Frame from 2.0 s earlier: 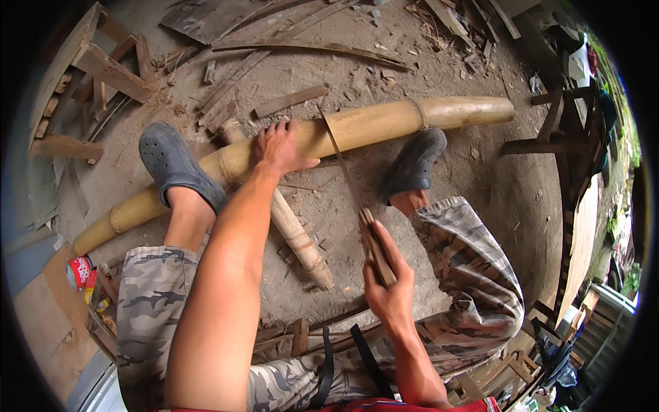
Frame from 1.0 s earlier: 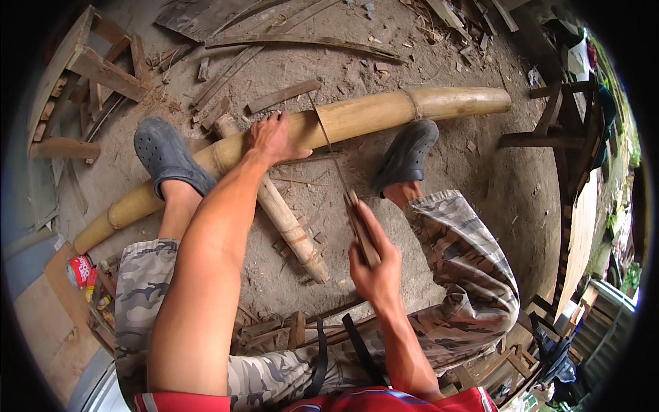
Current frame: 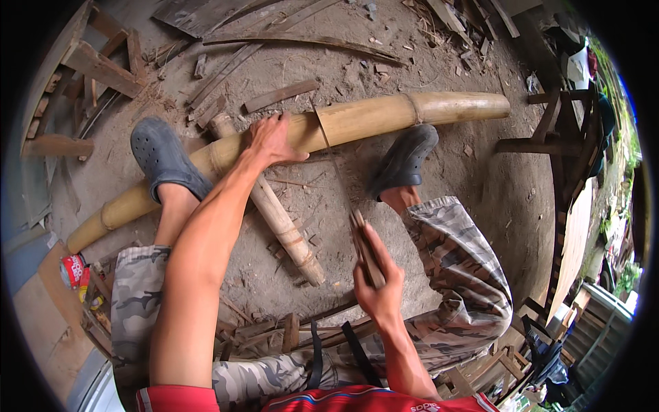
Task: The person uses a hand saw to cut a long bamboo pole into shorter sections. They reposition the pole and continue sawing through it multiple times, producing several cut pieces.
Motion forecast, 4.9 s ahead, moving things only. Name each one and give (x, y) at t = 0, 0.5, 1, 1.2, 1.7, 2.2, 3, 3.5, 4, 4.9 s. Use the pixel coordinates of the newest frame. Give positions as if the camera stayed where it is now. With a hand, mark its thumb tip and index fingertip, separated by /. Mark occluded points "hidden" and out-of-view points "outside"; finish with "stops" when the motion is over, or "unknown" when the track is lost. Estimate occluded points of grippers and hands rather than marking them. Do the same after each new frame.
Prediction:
hand saw with wooden handle: (350, 204) (351, 193) (359, 185) (358, 186) (324, 207) (331, 205) (339, 201) (346, 202) (327, 155) (327, 149)
long yellow bamboo pole: (303, 133) (306, 129) (311, 124) (310, 123) (288, 140) (293, 141) stops
left hand: (302, 154)/(282, 114) (306, 152)/(288, 112) (312, 151)/(296, 102) (308, 150)/(294, 103) (289, 170)/(269, 117) (297, 118)/(275, 141) (302, 115)/(279, 134) (304, 117)/(280, 138) (300, 113)/(276, 129) (295, 119)/(280, 133)
right hand: (359, 264)/(364, 219) (363, 251)/(367, 202) (369, 241)/(377, 197) (366, 244)/(376, 204) (335, 261)/(341, 221) (341, 263)/(349, 224) (349, 256)/(358, 219) (358, 257)/(368, 221) (338, 203)/(346, 167) (338, 193)/(344, 155)

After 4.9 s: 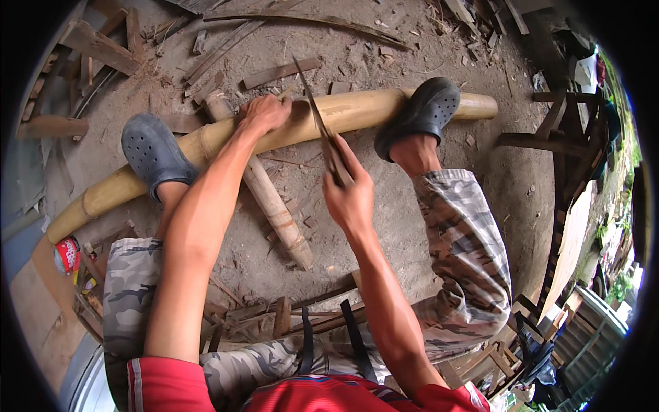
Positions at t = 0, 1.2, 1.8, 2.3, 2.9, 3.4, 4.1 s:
hand saw with wooden handle: (322, 130) (326, 140) (326, 169) (341, 189) (342, 179) (349, 139) (327, 124)
long yellow bamboo pole: (293, 123) (291, 119) (284, 124) (291, 117) (289, 116) (314, 120) (293, 118)
left hand: (291, 99)/(275, 114) (289, 91)/(273, 108) (287, 96)/(269, 107) (287, 92)/(271, 99) (281, 90)/(265, 100) (296, 88)/(277, 96) (292, 90)/(274, 95)
right hand: (333, 175)/(341, 137) (337, 193)/(344, 157) (341, 227)/(350, 189) (349, 234)/(356, 194) (347, 225)/(353, 183) (347, 191)/(355, 152) (339, 173)/(346, 135)

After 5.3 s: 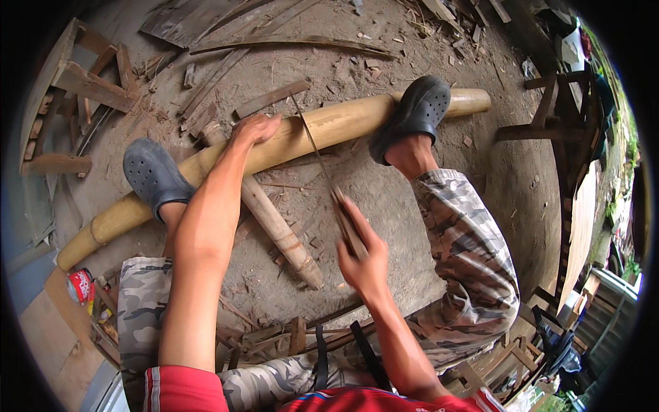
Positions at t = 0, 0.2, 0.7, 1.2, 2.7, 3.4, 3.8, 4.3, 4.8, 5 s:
hand saw with wooden handle: (329, 182) (321, 143) (333, 163) (340, 204) (343, 220) (342, 215) (344, 221) (318, 141) (344, 217) (319, 162)
left hand: (283, 113)/(266, 122) (288, 116)/(268, 127) (283, 114)/(266, 124) (296, 123)/(275, 121) (294, 118)/(279, 126) (293, 122)/(279, 121) stops
right hand: (342, 229)/(344, 189) (329, 195)/(335, 156) (347, 218)/(354, 176) (348, 246)/(353, 220) (354, 249)/(356, 223) (349, 229)/(351, 204) (352, 238)/(354, 214) (334, 181)/(336, 164) (353, 221)/(354, 198) (343, 204)/(344, 182)

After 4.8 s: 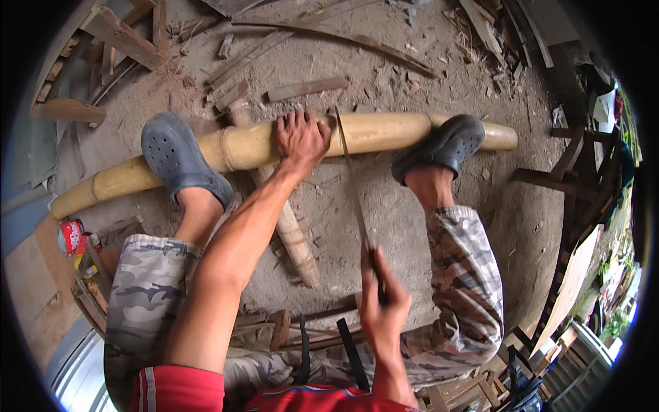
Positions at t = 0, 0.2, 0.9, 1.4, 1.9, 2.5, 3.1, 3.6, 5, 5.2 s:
hand saw with wooden handle: (361, 227) (348, 167) (403, 250) (408, 274) (409, 258) (488, 176) (458, 178) (430, 161) (442, 170) (443, 167)
long yellow bamboo pole: (321, 137) (319, 133) (321, 123) (303, 123) (295, 128) (305, 131) (304, 138) (305, 122) (286, 142) (287, 139)
short pale bamboo piece: (280, 209) (280, 209) (280, 209) (280, 209) (280, 209) (281, 201) (280, 200) (270, 200) (295, 207) (292, 205)
left hand: (318, 122)/(307, 113) (320, 119)/(310, 112) (339, 121)/(315, 101) (289, 157)/(298, 110) (290, 161)/(269, 124) (289, 174)/(253, 166) (286, 173)/(246, 163) (286, 175)/(248, 164) (304, 183)/(271, 172) (303, 184)/(271, 169)
right hand: (370, 233)/(374, 210) (363, 214)/(368, 191) (385, 315)/(412, 284) (388, 334)/(419, 304) (390, 307)/(407, 283) (455, 160)/(460, 164) (448, 128)/(436, 145) (446, 107)/(432, 128) (431, 132)/(419, 128) (432, 131)/(421, 127)

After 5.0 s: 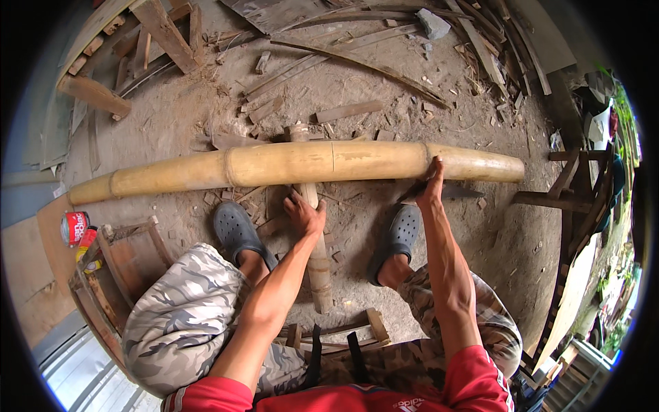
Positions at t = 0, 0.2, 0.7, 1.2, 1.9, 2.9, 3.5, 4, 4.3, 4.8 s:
hand saw with wooden handle: (450, 192) (450, 189) (450, 196) (467, 218) (348, 231) (345, 230) (433, 199) (385, 171) (355, 187) (338, 226)
long yellow bamboo pole: (307, 162) (307, 160) (308, 161) (315, 159) (325, 157) (310, 150) (314, 143) (309, 156) (311, 158) (324, 149)
right hand: (440, 157)/(429, 154) (442, 156)/(430, 153) (441, 160)/(429, 164) (474, 203)/(477, 210) (349, 282)/(365, 259) (347, 267)/(358, 243) (431, 225)/(439, 202) (393, 208)/(400, 187) (360, 230)/(372, 207) (339, 263)/(354, 240)

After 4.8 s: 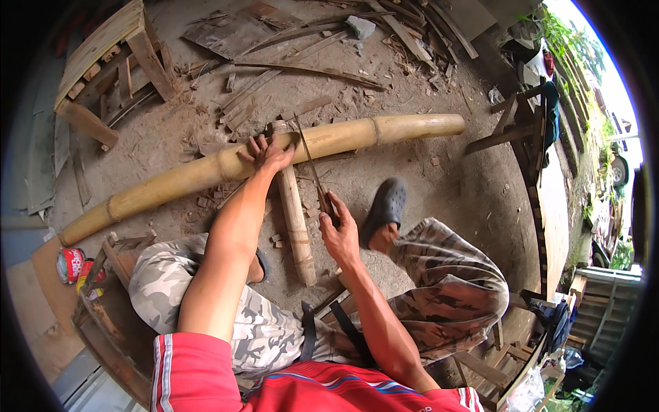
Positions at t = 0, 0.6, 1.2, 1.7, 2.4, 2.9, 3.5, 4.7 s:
hand saw with wooden handle: (317, 185) (319, 191) (319, 185) (319, 194) (317, 189) (318, 185) (319, 201) (319, 199)
left hand: (297, 146)/(276, 133) (290, 149)/(268, 136) (295, 143)/(276, 142) (294, 141)/(275, 154) (294, 137)/(273, 151) (293, 138)/(274, 156) (290, 137)/(269, 156) (295, 134)/(277, 144)
right hand: (325, 214)/(332, 195) (320, 212)/(326, 193) (318, 222)/(330, 197) (319, 236)/(329, 209) (321, 232)/(330, 197) (322, 223)/(329, 191) (324, 242)/(330, 209) (323, 244)/(329, 210)

